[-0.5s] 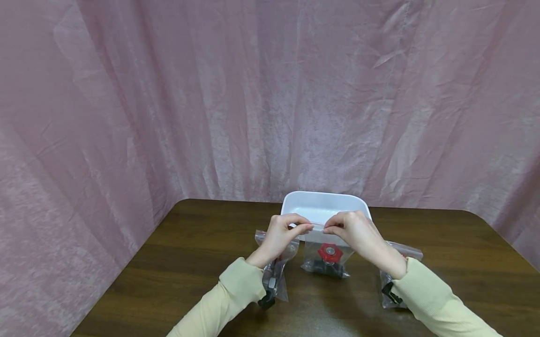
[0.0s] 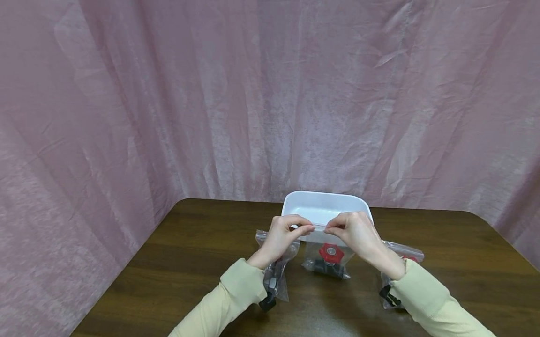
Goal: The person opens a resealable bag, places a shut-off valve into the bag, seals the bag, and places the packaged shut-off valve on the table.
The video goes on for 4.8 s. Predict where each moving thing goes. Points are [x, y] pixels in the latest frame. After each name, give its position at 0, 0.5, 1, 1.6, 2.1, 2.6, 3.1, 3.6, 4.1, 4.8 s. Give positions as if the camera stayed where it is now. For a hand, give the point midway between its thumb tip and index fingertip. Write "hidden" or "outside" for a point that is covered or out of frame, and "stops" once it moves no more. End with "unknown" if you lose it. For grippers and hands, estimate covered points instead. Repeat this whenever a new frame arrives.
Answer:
right hand: [323, 230] [325, 231] [331, 232] [333, 230] [337, 235] [339, 232] [343, 234] [347, 234] [350, 234] [345, 244]

